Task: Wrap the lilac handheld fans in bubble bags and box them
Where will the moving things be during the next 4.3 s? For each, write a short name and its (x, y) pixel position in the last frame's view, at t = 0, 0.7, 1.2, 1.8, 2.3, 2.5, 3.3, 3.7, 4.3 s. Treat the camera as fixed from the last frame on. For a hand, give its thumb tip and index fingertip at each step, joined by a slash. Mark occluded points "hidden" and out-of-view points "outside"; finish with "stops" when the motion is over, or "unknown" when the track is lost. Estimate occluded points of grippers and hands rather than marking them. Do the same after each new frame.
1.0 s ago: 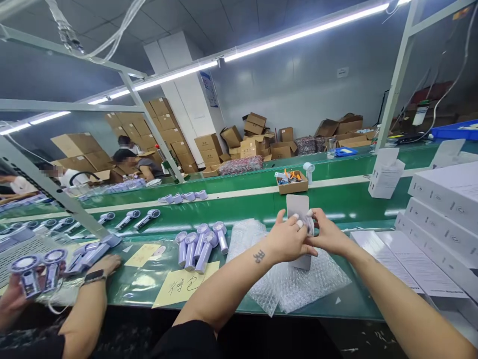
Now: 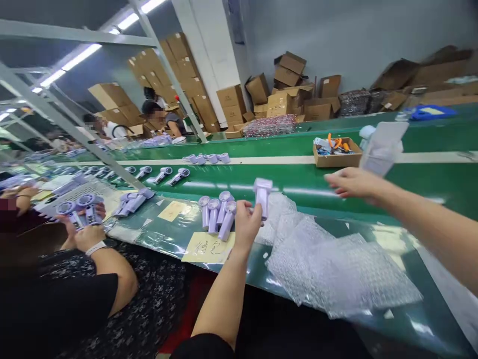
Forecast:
lilac handheld fan: (261, 198) outside (382, 326) (390, 325) (387, 303) (397, 302) (401, 284) (412, 224) (403, 248)
clear bubble bag: (366, 274) (344, 254) (348, 254) (352, 246) (353, 234) (358, 225) (363, 212) (371, 221) (394, 247)
left hand: (261, 206)/(253, 207) (326, 269)/(326, 269) (345, 258)/(349, 262) (343, 233)/(346, 239) (353, 253)/(353, 255) (345, 262)/(358, 260) (372, 269)/(368, 268) (361, 209)/(363, 210) (424, 297)/(403, 209)
right hand: (328, 178)/(336, 182) outside (374, 301)/(366, 288) (384, 300)/(369, 265) (380, 283)/(371, 268) (390, 277)/(383, 264) (390, 253)/(394, 257) (397, 219)/(399, 221) (384, 207)/(415, 219)

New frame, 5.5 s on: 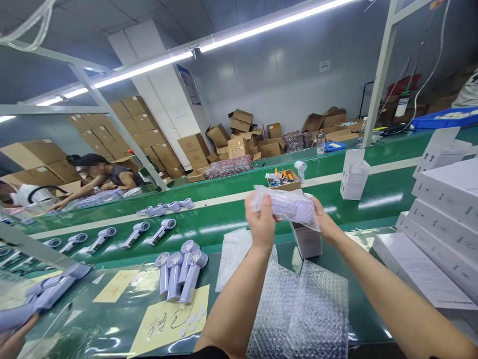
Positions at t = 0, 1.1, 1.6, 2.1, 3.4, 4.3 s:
lilac handheld fan: (288, 206) (312, 226) hidden hidden hidden hidden
lilac handheld fan: (192, 275) (192, 275) (197, 264) (218, 252) (355, 340) (363, 349)
clear bubble bag: (284, 206) (312, 222) hidden hidden hidden hidden
clear bubble bag: (321, 311) (321, 311) (321, 311) (321, 311) (318, 262) (323, 267)
white product box: (306, 239) (308, 236) (319, 213) (331, 190) stops
left hand: (263, 197)/(259, 195) (318, 219)/(308, 215) (200, 254)/(197, 261) (220, 260)/(216, 263) (317, 277)/(320, 282) (322, 317)/(327, 315)
right hand: (303, 213)/(302, 198) (305, 239)/(313, 213) unknown

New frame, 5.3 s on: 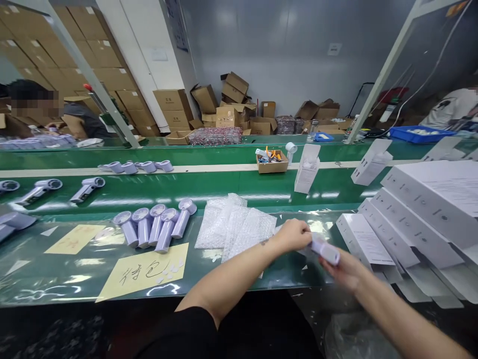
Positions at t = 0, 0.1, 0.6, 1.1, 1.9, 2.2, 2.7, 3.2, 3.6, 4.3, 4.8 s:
lilac handheld fan: (323, 248) (322, 234) (306, 214) (270, 218) (301, 203) (311, 202) hidden hidden hidden hidden hidden
lilac handheld fan: (183, 217) (183, 217) (183, 217) (183, 217) (183, 217) (183, 217) (184, 210) (195, 211) (290, 233) (300, 285) (306, 276)
clear bubble bag: (314, 249) (308, 241) (308, 216) (267, 216) (306, 199) (318, 197) hidden hidden hidden hidden hidden
clear bubble bag: (252, 234) (252, 234) (252, 234) (252, 234) (252, 234) (252, 234) (252, 234) (252, 234) (258, 240) (277, 228) (291, 220)
white product box: (362, 239) (362, 239) (362, 239) (328, 231) (292, 222) (297, 217) (292, 188) (289, 170) stops
left hand: (308, 237)/(310, 240) (311, 226)/(312, 229) (314, 229)/(306, 195) (253, 196)/(251, 200) (298, 185)/(293, 181) (321, 208)/(309, 197) (199, 209)/(194, 213) (199, 218)/(194, 230) (250, 267)/(253, 258) (279, 247)/(281, 252) (279, 248)/(282, 249)

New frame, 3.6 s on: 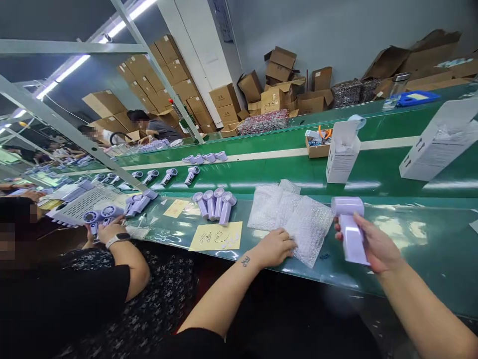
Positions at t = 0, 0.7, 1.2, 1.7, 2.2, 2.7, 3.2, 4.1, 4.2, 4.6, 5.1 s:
lilac handheld fan: (350, 228) (372, 293) (388, 284) (404, 243) (417, 207) (332, 219) (348, 200) (354, 188) (350, 163) hidden hidden
lilac handheld fan: (226, 208) (226, 208) (226, 208) (226, 208) (226, 208) (226, 208) (226, 208) (226, 208) (226, 208) (228, 208) (331, 212)
clear bubble bag: (308, 229) (335, 221) (356, 213) (375, 232) (399, 215) (323, 211) (331, 191) (350, 185) (350, 161) hidden hidden
white product box: hidden hidden outside outside outside outside (354, 219) (351, 196) (348, 168) (316, 154) (360, 149)
left hand: (299, 254)/(303, 246) (337, 242)/(339, 248) (336, 242)/(339, 245) (368, 224)/(370, 223) (394, 230)/(372, 165) (319, 189)/(308, 187) (305, 170)/(302, 173) (276, 195)/(278, 191) (240, 200)/(240, 203) (232, 215)/(228, 222) (310, 239)/(311, 231)
right hand: (347, 215)/(340, 215) (356, 265)/(351, 265) (379, 257)/(378, 254) (390, 230)/(394, 239) (396, 189)/(398, 205) outside (380, 235)/(368, 227) (353, 205)/(363, 175) (352, 177)/(363, 151) (321, 159)/(324, 141) (330, 208)/(324, 208)

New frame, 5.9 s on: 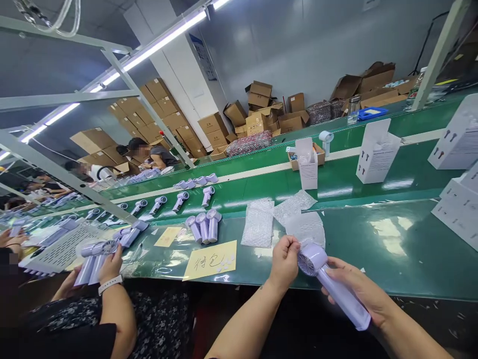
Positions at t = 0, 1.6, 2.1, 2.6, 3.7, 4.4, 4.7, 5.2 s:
lilac handheld fan: (332, 284) (330, 210) (336, 227) (306, 235) (343, 202) (285, 162) hidden hidden
lilac handheld fan: hidden hidden hidden (236, 220) (236, 220) (236, 217) (256, 213) (335, 252)
clear bubble bag: (306, 231) (329, 218) (333, 233) (302, 233) (340, 200) (289, 160) hidden hidden
white product box: hidden outside outside hidden (335, 209) (291, 167) (299, 163) (299, 163)
left hand: (296, 242)/(298, 247) (322, 206)/(318, 207) (332, 235)/(315, 195) (287, 207)/(282, 206) (332, 216)/(326, 206) (237, 232)/(232, 236) (255, 224)/(255, 234) (284, 218)/(287, 218)
right hand: (324, 268)/(318, 259) (344, 213)/(346, 212) (336, 204)/(333, 200) unknown

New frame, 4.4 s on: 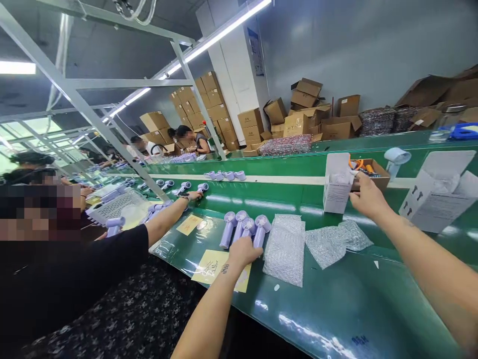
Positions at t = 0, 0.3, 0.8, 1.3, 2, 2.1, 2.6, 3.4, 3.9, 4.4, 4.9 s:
lilac handheld fan: (261, 231) (289, 242) outside outside outside outside outside (429, 289) (446, 348) (368, 284) (452, 309)
clear bubble bag: (336, 242) (336, 242) (341, 242) (365, 280) outside outside (431, 321) (413, 301) outside (354, 266) (411, 260)
white product box: (338, 185) (350, 182) stops
white product box: hidden hidden hidden hidden hidden hidden hidden hidden hidden outside (411, 320)
left hand: (257, 247)/(251, 250) (282, 251)/(280, 263) (318, 250)/(321, 252) (353, 292)/(354, 296) (359, 311)/(362, 307) (389, 336)/(381, 301) outside (389, 250)/(374, 254) (414, 326)/(382, 268) (324, 228)/(323, 230) (395, 238)/(367, 216)
right hand: (347, 198)/(348, 182) (310, 246)/(303, 253) (400, 340)/(385, 308) (387, 348)/(375, 310) outside/(431, 342) outside/(424, 344) outside/(430, 351) (416, 262)/(435, 263) outside unknown

